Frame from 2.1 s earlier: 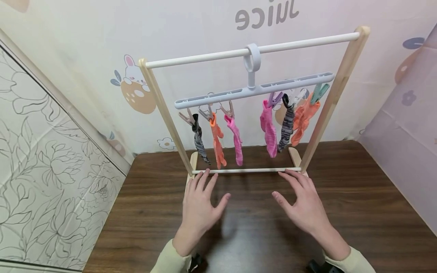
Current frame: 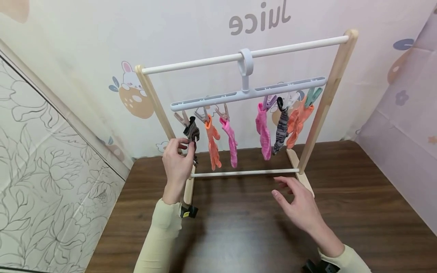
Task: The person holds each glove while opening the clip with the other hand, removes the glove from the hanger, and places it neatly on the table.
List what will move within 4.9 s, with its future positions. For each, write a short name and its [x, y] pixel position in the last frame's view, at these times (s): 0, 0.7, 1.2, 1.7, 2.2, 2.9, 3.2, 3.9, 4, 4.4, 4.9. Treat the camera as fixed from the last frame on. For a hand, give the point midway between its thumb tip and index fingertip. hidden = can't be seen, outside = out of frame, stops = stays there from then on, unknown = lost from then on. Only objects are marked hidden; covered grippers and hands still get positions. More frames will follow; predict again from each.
black and gray striped glove: [193, 136] [193, 144] [196, 153] [201, 161] [205, 165] [208, 167] [209, 167] [211, 172] [211, 178] [215, 184] [216, 187]
left hand: [196, 142] [193, 149] [198, 159] [204, 165] [209, 168] [212, 170] [214, 171] [217, 173] [217, 173] [219, 174] [220, 174]
right hand: [281, 186] [283, 180] [278, 173] [269, 167] [255, 165] [236, 161] [229, 159] [215, 152] [213, 151] [208, 148] [206, 145]

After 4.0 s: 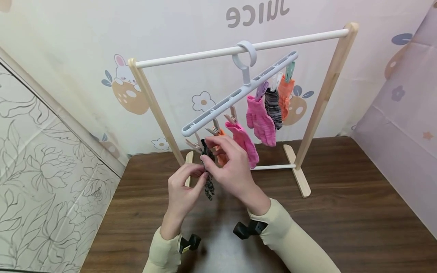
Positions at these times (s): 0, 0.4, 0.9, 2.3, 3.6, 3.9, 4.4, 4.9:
black and gray striped glove: [208, 176] [212, 182] [213, 185] [208, 185] [204, 170] [204, 170] [203, 174] [205, 183]
gray plastic clip hanger: [247, 89] [247, 89] [247, 89] [247, 89] [248, 89] [249, 89] [252, 88] [259, 88]
left hand: [213, 171] [215, 171] [216, 172] [215, 174] [207, 177] [207, 178] [206, 180] [203, 183]
right hand: [210, 148] [205, 145] [202, 142] [203, 141] [205, 142] [206, 141] [208, 138] [213, 136]

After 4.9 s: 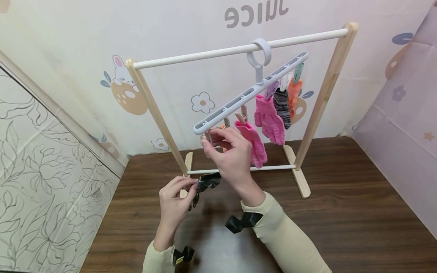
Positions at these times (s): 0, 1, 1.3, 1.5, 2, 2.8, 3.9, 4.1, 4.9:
black and gray striped glove: [204, 184] [196, 191] [188, 194] [187, 196] [186, 200] [187, 201] [185, 205] stops
left hand: [202, 184] [195, 189] [192, 190] [191, 192] [188, 194] [186, 193] [183, 194] stops

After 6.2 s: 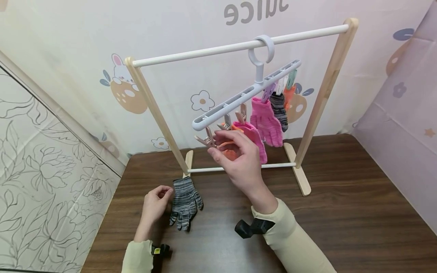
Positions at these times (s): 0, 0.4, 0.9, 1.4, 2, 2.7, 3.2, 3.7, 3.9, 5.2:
orange glove: [231, 152] [231, 152] [231, 152] [231, 152] [231, 152] [231, 152] [231, 152] [231, 152] [231, 152] [222, 143]
left hand: [177, 191] [180, 189] [186, 187] [195, 185] [202, 180] [213, 163] [222, 152] [228, 143] [230, 141] [227, 139]
right hand: [218, 142] [220, 143] [224, 145] [231, 147] [236, 146] [239, 146] [242, 147] stops

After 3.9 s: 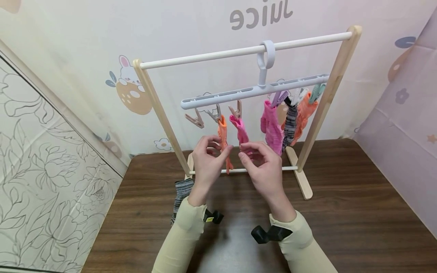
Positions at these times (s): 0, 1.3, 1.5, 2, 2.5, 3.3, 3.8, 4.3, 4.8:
orange glove: [224, 140] [226, 145] [226, 146] [229, 151] [231, 156] [234, 163] [236, 169] [238, 171] [239, 173]
left hand: [234, 143] [230, 141] [230, 142] [233, 146] [235, 149] [239, 152] [242, 154] [245, 156] [246, 158]
right hand: [247, 150] [248, 148] [247, 145] [244, 138] [240, 131] [235, 129] [234, 129] [237, 125] [235, 125]

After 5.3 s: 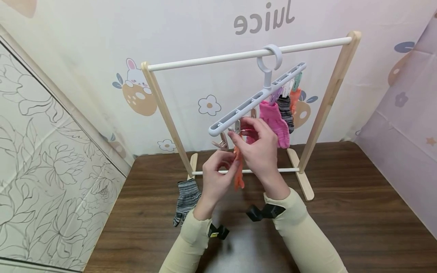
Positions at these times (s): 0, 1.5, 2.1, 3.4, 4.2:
orange glove: [238, 166] [237, 166] [238, 173] [236, 184] [230, 195]
left hand: [245, 159] [240, 162] [238, 167] [237, 178] [230, 189]

